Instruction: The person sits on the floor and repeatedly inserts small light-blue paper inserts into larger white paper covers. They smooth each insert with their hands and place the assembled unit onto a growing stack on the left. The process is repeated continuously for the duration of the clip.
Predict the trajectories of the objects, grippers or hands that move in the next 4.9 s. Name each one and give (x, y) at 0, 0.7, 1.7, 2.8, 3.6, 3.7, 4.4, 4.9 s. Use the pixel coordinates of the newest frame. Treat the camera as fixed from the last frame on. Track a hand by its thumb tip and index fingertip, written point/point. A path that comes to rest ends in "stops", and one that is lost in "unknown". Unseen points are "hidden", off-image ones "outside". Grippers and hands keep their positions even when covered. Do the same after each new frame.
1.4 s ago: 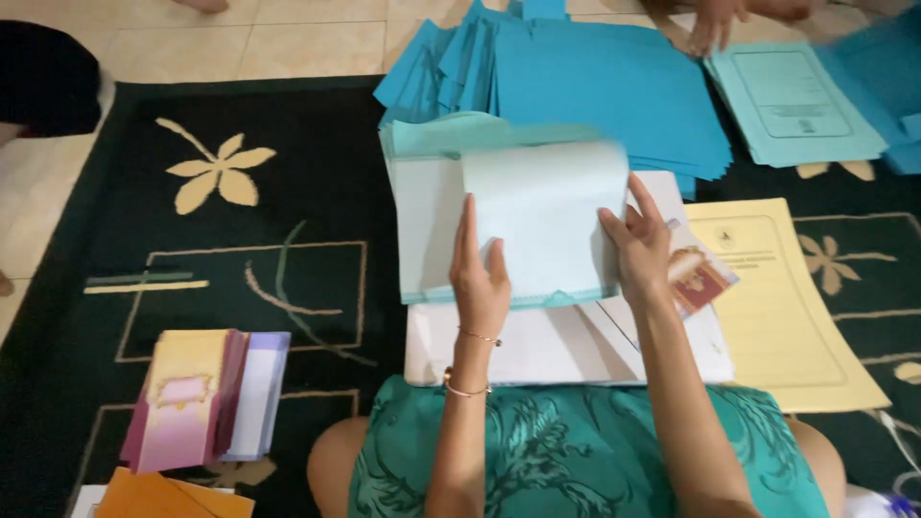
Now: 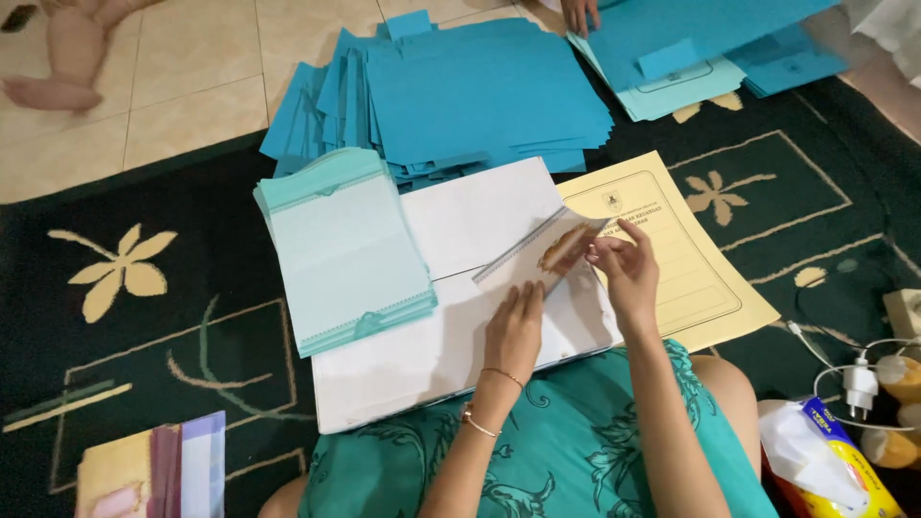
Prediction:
light-blue card with teal borders and maroon outer band: (550, 255) (522, 247) (516, 255) (515, 244) (488, 264) stops
left hand: (539, 307)/(541, 283) (499, 286)/(462, 257) (444, 275)/(441, 261) (506, 301)/(453, 273) (500, 298)/(480, 273) (500, 301)/(482, 275) stops
right hand: (600, 246)/(621, 219) (543, 275)/(581, 231) (586, 271)/(579, 249) (576, 273)/(613, 249) (528, 336)/(529, 308) (528, 333)/(532, 305) (484, 204)/(508, 174) (492, 249)/(508, 219)

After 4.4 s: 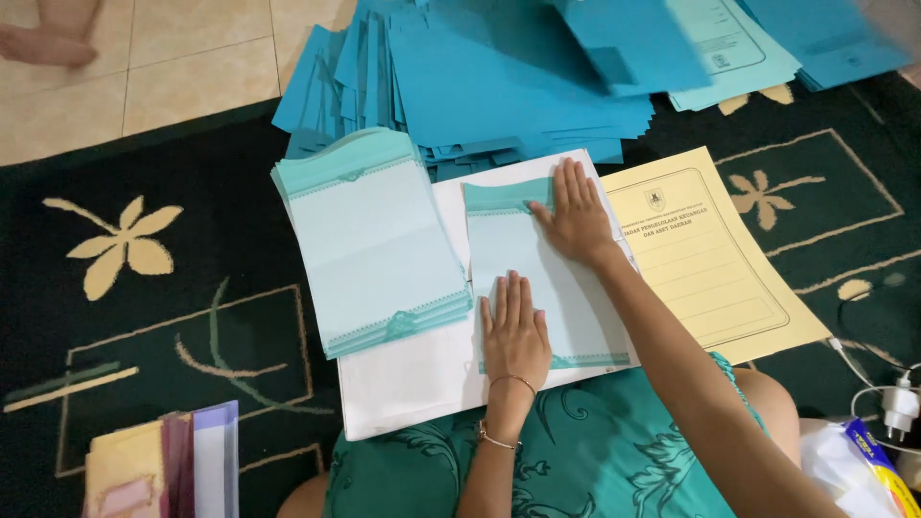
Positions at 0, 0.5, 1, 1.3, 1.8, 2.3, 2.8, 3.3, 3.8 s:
left hand: (541, 311)/(527, 279) (542, 311)/(529, 280) (542, 306)/(527, 275) (573, 323)/(555, 287) (533, 228)/(508, 203) (532, 222)/(497, 204) (538, 262)/(507, 232) (563, 334)/(531, 300) (521, 228)/(496, 199)
right hand: (531, 199)/(555, 168) (537, 250)/(553, 217) (530, 232)/(552, 195) (558, 270)/(574, 234) (555, 273)/(571, 241) (554, 275)/(569, 243) (555, 268)/(572, 235) (535, 204)/(560, 174) (565, 309)/(569, 269)

